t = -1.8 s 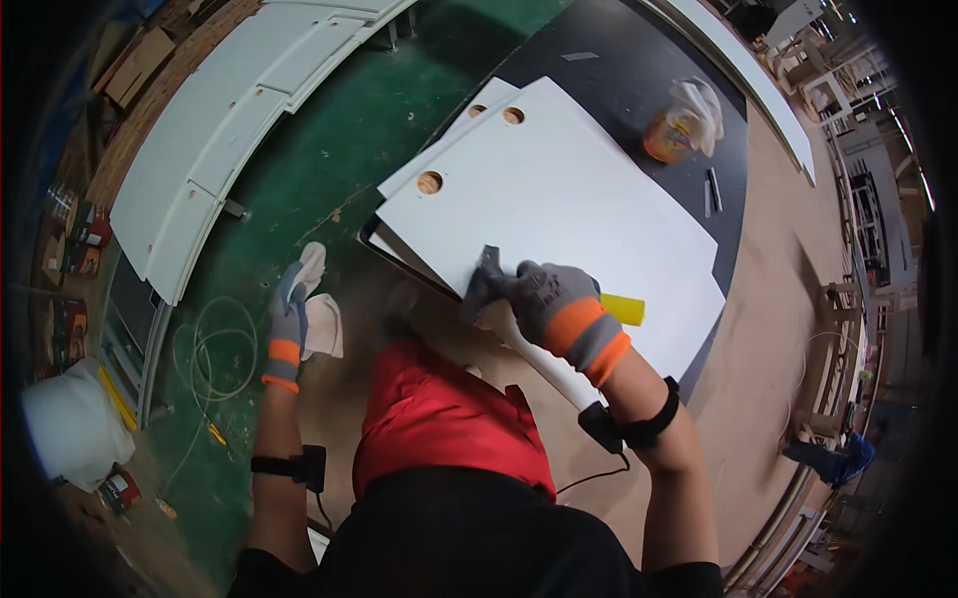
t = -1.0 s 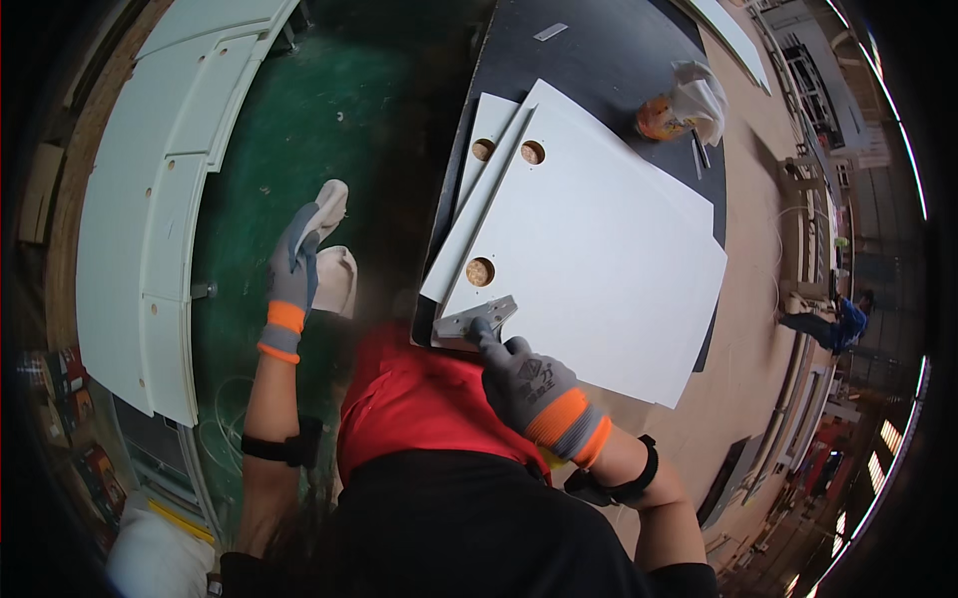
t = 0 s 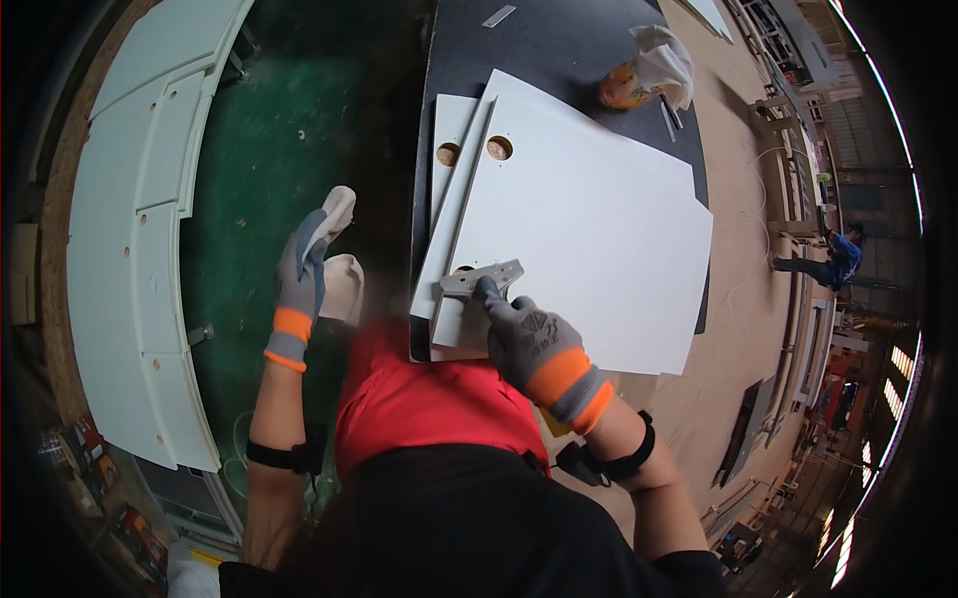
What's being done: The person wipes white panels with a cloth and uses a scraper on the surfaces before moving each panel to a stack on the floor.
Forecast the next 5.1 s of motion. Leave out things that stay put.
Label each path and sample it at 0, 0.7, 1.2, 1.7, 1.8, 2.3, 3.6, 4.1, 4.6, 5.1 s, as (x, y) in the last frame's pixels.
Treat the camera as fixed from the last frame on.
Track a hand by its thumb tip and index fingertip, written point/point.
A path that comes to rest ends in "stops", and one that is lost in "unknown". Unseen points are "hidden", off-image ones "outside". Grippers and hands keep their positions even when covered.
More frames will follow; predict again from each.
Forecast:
yellow-handled metal scraper: (501, 321) (506, 308) (532, 189) (622, 168) (667, 197) hidden (654, 108) stops
small beige cloth: (338, 262) (343, 250) (364, 213) (483, 93) (477, 122) (395, 116) (553, 35) stops
white stained cloth: (663, 64) (663, 64) (663, 64) (663, 64) (663, 64) (663, 64) (735, 86) (717, 246) (680, 203) (681, 210)
left hand: (322, 238)/(319, 215) (325, 227)/(322, 203) (337, 201)/(338, 166) (471, 133)/(496, 94) (468, 178)/(497, 135) (397, 101)/(387, 81) (597, 107)/(592, 69) (590, 190)/(605, 149) (513, 262)/(529, 206) (455, 292)/(439, 238)
right hand: (497, 339)/(491, 283) (501, 313)/(495, 264) (520, 175)/(516, 152) (618, 165)/(612, 135) (654, 196)/(651, 165) (651, 98)/(654, 86) (768, 113)/(735, 72) (740, 253)/(724, 228) (651, 193)/(676, 182) (656, 199)/(678, 193)

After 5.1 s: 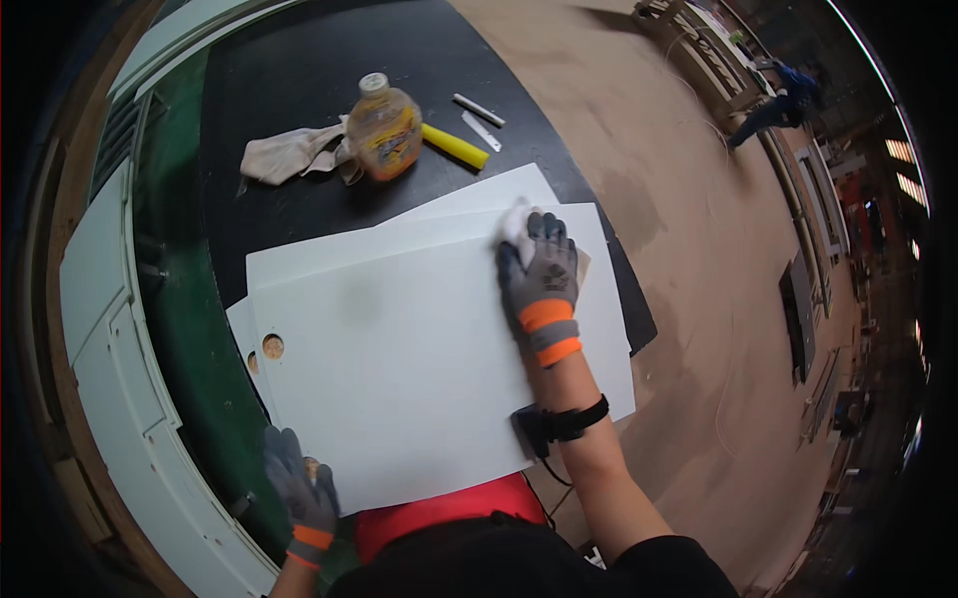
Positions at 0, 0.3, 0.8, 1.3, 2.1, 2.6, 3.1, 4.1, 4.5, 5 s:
white stained cloth: (536, 239) (392, 278) (412, 260) (341, 517) (646, 428) (524, 375) (543, 397) (523, 244) (519, 243) (514, 255)
left hand: (328, 462)/(294, 427) (329, 463)/(295, 433) (312, 486)/(287, 465) (295, 513)/(320, 503) (316, 395)/(336, 359) (368, 272)/(374, 225) (371, 281)/(373, 230) (389, 275)/(375, 232) (388, 276)/(375, 232) (393, 312)/(384, 260)
right hand: (496, 250)/(527, 219) (325, 307)/(351, 252) (385, 274)/(393, 240) (359, 540)/(319, 521) (640, 430)/(641, 412) (515, 406)/(506, 352) (536, 428)/(535, 370) (513, 282)/(529, 231) (506, 274)/(523, 228) (490, 286)/(515, 235)

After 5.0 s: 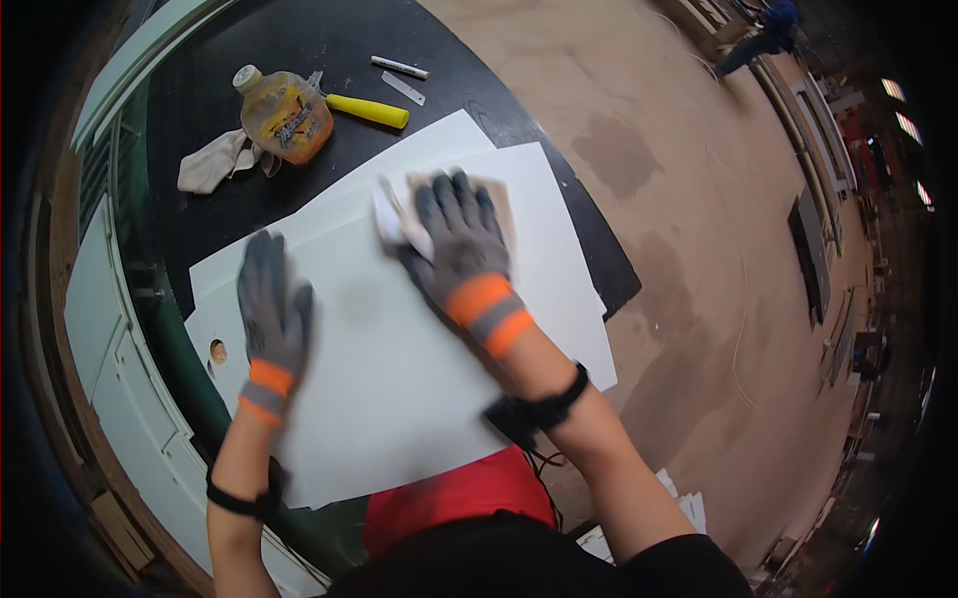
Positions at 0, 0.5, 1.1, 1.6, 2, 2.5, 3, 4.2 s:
white stained cloth: (434, 217) (528, 482) (529, 474) (528, 458) (570, 435) (571, 420) (509, 291) (265, 100)
white panel with two hinge holes and a barcode label: (374, 347) (379, 328) (392, 374) (234, 248) (326, 277) (386, 307) (396, 312) (396, 312)
left hand: (310, 303)/(291, 251) (363, 488)/(355, 435) (313, 530)/(323, 494) (76, 197)/(69, 244) (186, 181)/(159, 226) (264, 201)/(232, 240) (146, 283)/(159, 264) (260, 161)/(250, 150)
right hand: (413, 257)/(434, 194) (523, 491)/(526, 460) (553, 476)/(527, 450) (564, 458)/(533, 429) (624, 428)/(580, 396) (625, 399)/(572, 375) (582, 228)/(514, 219) (375, 114)/(373, 86)

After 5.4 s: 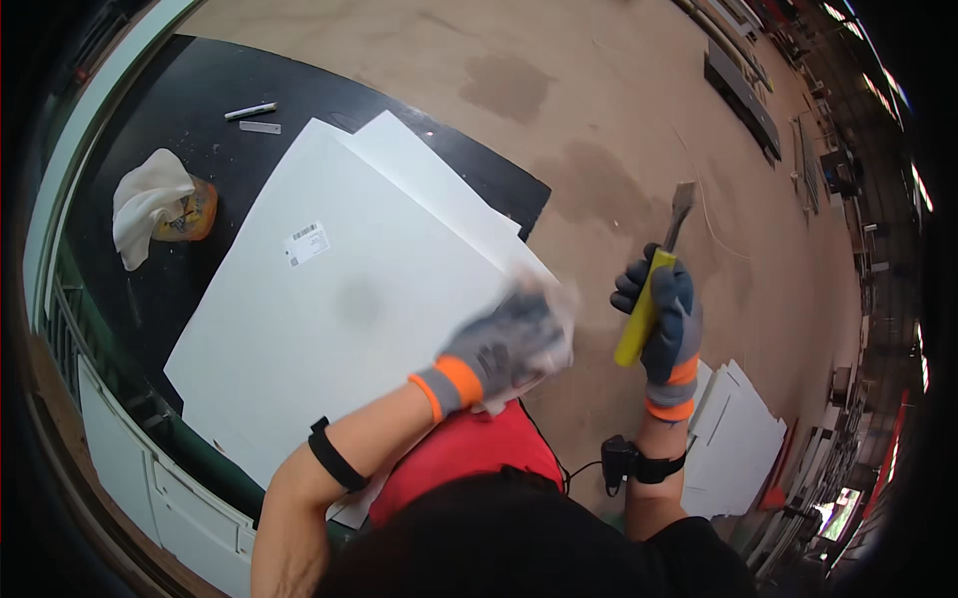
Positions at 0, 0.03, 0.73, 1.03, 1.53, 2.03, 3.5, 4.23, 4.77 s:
yellow-handled metal scraper: (659, 272) (654, 285) (541, 332) (545, 332) (513, 281) (476, 238) (377, 125) (335, 151) (260, 241)
small beige cloth: (542, 326) (545, 369) (254, 239) (258, 239) (262, 243) (260, 245) (247, 342) (421, 221) (381, 226)
left hand: (533, 362)/(554, 329) (529, 385)/(554, 356) (238, 249)/(216, 230) (243, 246)/(221, 228) (248, 249)/(225, 229) (247, 257)/(223, 234) (283, 372)/(242, 350) (476, 280)/(451, 242) (439, 271)/(414, 238)
right hand: (664, 269)/(654, 244) (659, 273)/(652, 247) (544, 354)/(531, 311) (548, 350)/(535, 311) (518, 295)/(502, 262) (486, 247)/(462, 219) (397, 121)/(361, 147) (362, 139)/(333, 165) (279, 230)/(271, 247)

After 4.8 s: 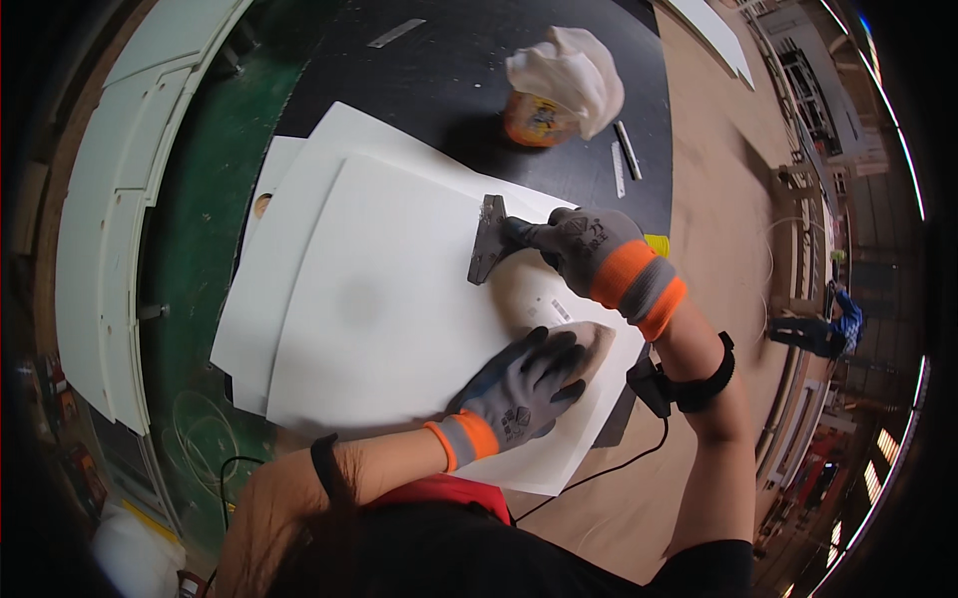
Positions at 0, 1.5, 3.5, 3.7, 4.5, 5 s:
yellow-handled metal scraper: (548, 239) (362, 444) (607, 518) (602, 532) (603, 539) (643, 517)
small beige cloth: (581, 351) (169, 184) (516, 276) (536, 484) (628, 266) (510, 504)
left hand: (555, 411)/(578, 382) (152, 231)/(142, 187) (517, 346)/(548, 318) (525, 481)/(540, 480) (609, 325)/(626, 319) (503, 516)/(540, 508)
right hand: (556, 252)/(532, 241) (373, 468)/(343, 423) (622, 510)/(646, 500) (616, 521)/(642, 510) (612, 534)/(634, 529) (655, 508)/(673, 496)

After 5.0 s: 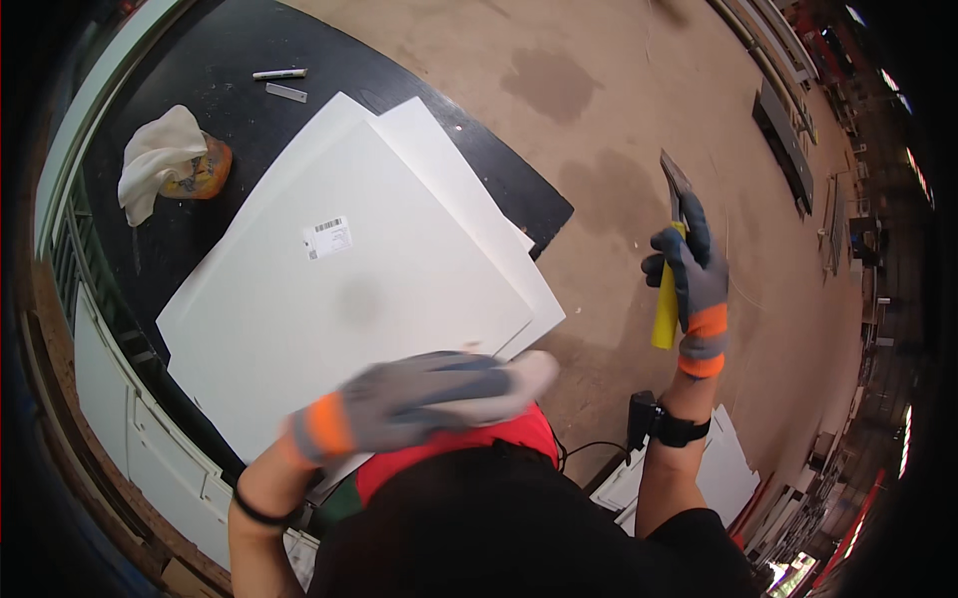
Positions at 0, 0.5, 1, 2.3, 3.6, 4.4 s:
yellow-handled metal scraper: (675, 247) (272, 98) (224, 129) stops
small beige cloth: (506, 386) (143, 299) (133, 234) (158, 230) stops
white stained cloth: (159, 157) (159, 157) (159, 157) (304, 242) (302, 176) (178, 327)
left hand: (452, 427)/(493, 381) (130, 272)/(128, 260) (158, 209)/(132, 185) (250, 245)/(287, 223) (328, 332)/(282, 291) (311, 455)/(275, 448)
right hand: (668, 229)/(681, 193) (299, 98)/(283, 76) (176, 195)/(136, 105) (327, 221)/(315, 191) (303, 201)/(310, 174) (206, 325)/(192, 308)

